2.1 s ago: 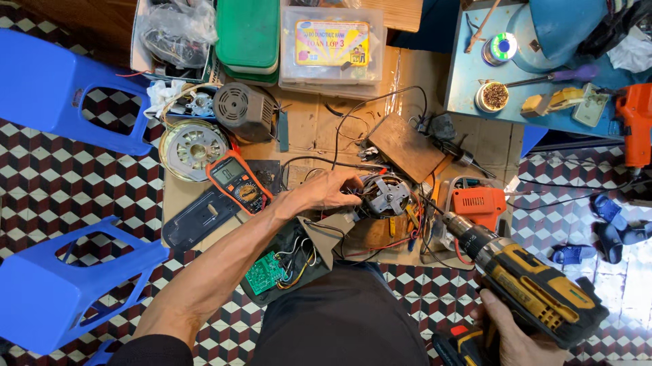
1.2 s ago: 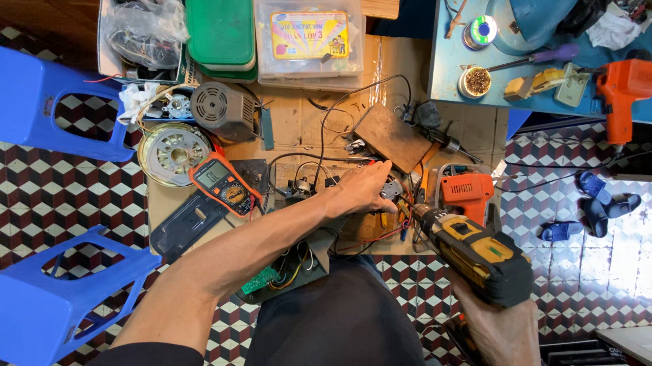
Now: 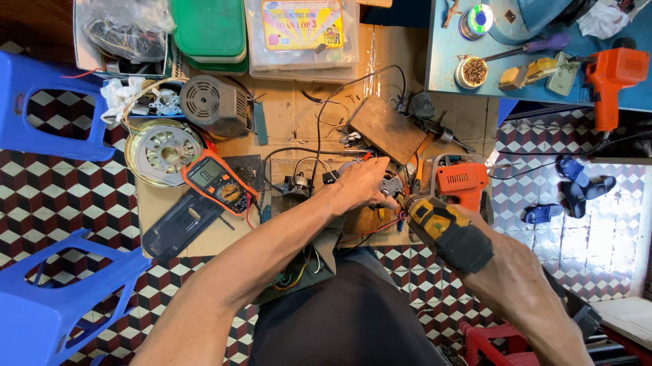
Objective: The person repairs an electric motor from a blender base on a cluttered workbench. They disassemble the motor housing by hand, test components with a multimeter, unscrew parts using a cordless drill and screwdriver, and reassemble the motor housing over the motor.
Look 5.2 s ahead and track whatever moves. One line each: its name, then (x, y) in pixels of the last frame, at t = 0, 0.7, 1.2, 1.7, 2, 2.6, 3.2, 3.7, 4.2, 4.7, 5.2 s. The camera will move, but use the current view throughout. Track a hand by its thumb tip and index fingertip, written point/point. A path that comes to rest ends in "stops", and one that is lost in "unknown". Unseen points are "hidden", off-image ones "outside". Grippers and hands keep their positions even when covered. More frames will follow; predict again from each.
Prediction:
yellow and black cordless drill: (446, 231) (446, 230) (455, 223) (458, 217) (456, 221) (460, 223) (460, 231) (464, 208) (457, 203) (452, 208) (444, 212)
left hand: (396, 209)/(382, 170) (393, 211)/(379, 171) (393, 212)/(379, 170) (372, 196)/(382, 172) (376, 193)/(378, 170) (376, 193)/(374, 164) (374, 193)/(375, 158) (374, 195)/(381, 162) stops
right hand: (447, 259)/(450, 209) (442, 260)/(447, 214) (449, 253)/(459, 238) (447, 255)/(448, 231) (448, 254)/(448, 230) (452, 253)/(463, 248) (452, 262)/(463, 246) (441, 234)/(448, 219) (436, 231)/(441, 220) (437, 234)/(438, 230) (439, 241)/(442, 205)

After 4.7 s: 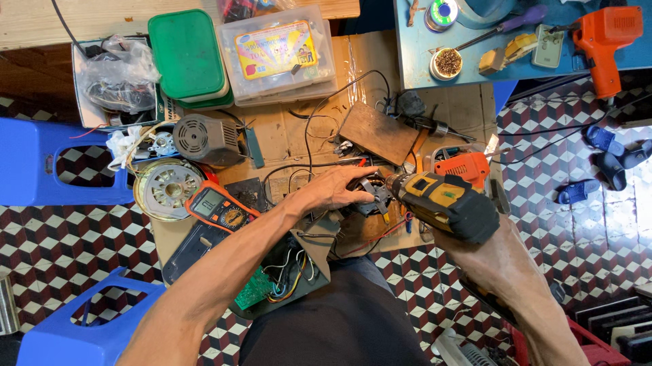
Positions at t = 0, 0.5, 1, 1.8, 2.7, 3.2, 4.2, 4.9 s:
yellow and black cordless drill: (446, 203) (437, 209) (436, 190) (433, 182) (440, 176) (442, 174) (437, 204) (421, 207)
left hand: (371, 201)/(377, 168) (371, 202)/(376, 169) (373, 200)/(372, 173) (358, 212)/(364, 173) (366, 216)/(360, 167) (368, 212)/(360, 167) stops
right hand: (434, 233)/(436, 227) (436, 239)/(435, 202) (429, 217)/(438, 200) (439, 210)/(454, 203) (442, 212)/(450, 198) (444, 210)/(453, 197) (421, 235)/(421, 215) (417, 239)/(423, 225)

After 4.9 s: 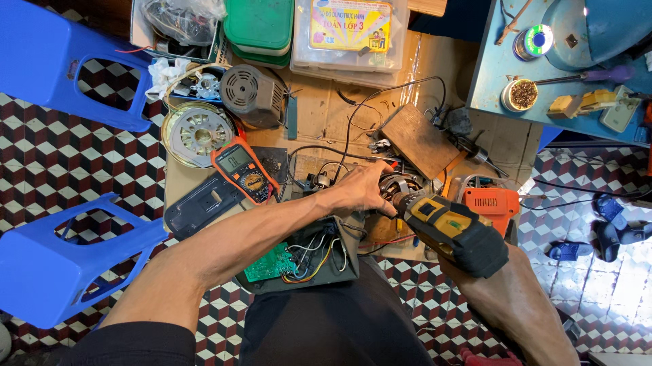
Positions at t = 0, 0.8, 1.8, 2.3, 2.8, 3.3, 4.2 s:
yellow and black cordless drill: (452, 230) (444, 219) (436, 193) (433, 191) (433, 189) (438, 188) (477, 266)
left hand: (391, 215)/(388, 171) (391, 216)/(389, 185) (390, 212)/(380, 177) stops
right hand: (439, 259)/(448, 247) (444, 250)/(453, 227) (438, 228)/(452, 209) (443, 226)/(456, 215) (444, 223)/(455, 217) (437, 218)/(448, 203) (455, 296)/(461, 274)

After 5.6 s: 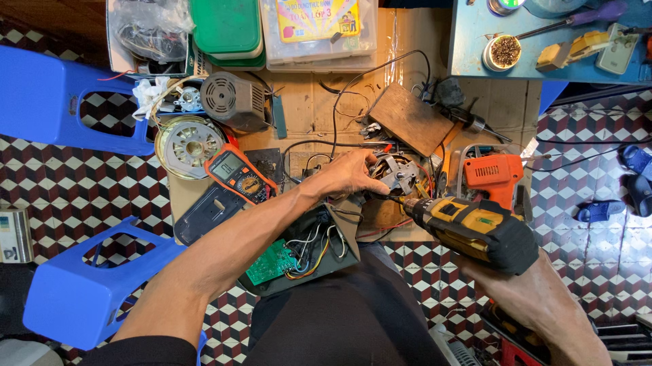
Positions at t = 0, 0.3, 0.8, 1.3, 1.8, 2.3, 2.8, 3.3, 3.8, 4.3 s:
yellow and black cordless drill: (475, 231) (474, 231) (452, 210) (451, 220) (461, 220) (453, 217) (451, 216) (449, 214) (468, 222) (540, 333)
right hand: (458, 264)/(465, 252) (462, 267)/(464, 253) (467, 237)/(460, 208) (492, 261)/(451, 189) (473, 251)/(455, 197) (472, 257)/(455, 207) (462, 256)/(464, 228) (467, 254)/(466, 230) (467, 259)/(473, 245) (515, 314)/(529, 302)

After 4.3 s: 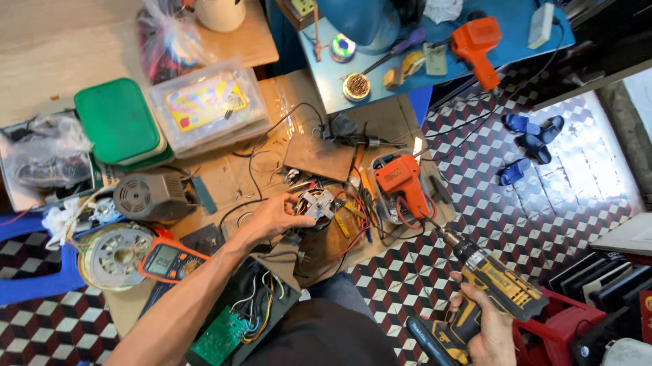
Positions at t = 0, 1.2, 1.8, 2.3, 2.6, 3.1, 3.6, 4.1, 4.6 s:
yellow and black cordless drill: (489, 292) (346, 207) (347, 189) stops
gray blender base housing with circuit board: (244, 315) (244, 315) (244, 315) (244, 315) (244, 315) (247, 304) (246, 300) (232, 300) (234, 303)
left hand: (310, 224)/(296, 205) (304, 226)/(295, 208) (314, 227)/(301, 205) (293, 216)/(286, 191) (254, 266)/(245, 245) (249, 268)/(260, 274) (254, 270)/(260, 269) (312, 291)/(256, 231) (315, 291)/(263, 236)
right hand: (465, 285)/(472, 269) (338, 228)/(343, 220) (319, 234)/(309, 180) (318, 231)/(316, 183) (317, 233)/(313, 188) (328, 237)/(312, 187) (322, 233)/(326, 181) (312, 230)/(327, 184) (313, 226)/(324, 185)

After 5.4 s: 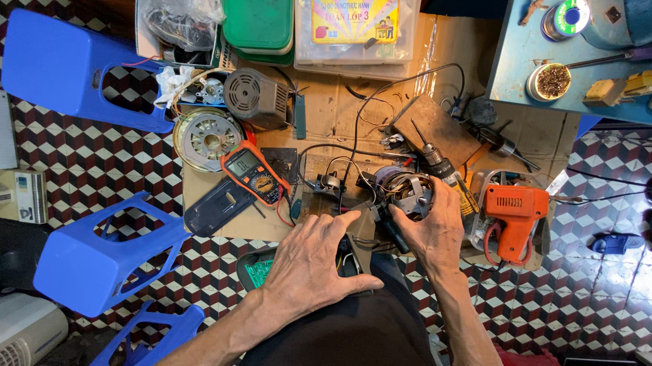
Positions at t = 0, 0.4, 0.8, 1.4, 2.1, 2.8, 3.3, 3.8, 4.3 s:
electric motor with metal bracket: (406, 193) (407, 193) (409, 192) (413, 195) (413, 198) (413, 198) (401, 198) (397, 203) (397, 204)
gray blender base housing with circuit board: (308, 262) (307, 260) (306, 256) (311, 248) (315, 244) (305, 251) (303, 249) (299, 257) (301, 258)
left hand: (379, 288)/(352, 212) (376, 286)/(351, 210) (373, 284)/(349, 210) (365, 281)/(343, 208) (368, 270)/(348, 198) (365, 265)/(319, 202) (375, 267)/(328, 201) (381, 264)/(334, 201) (382, 265)/(333, 206)
right hand: (395, 210)/(433, 177) (393, 212)/(434, 176) (391, 210)/(440, 179) (397, 226)/(444, 180) (443, 246)/(466, 203) (438, 223)/(449, 175) (414, 216)/(393, 162) (413, 217)/(389, 165) (415, 217)/(391, 167)

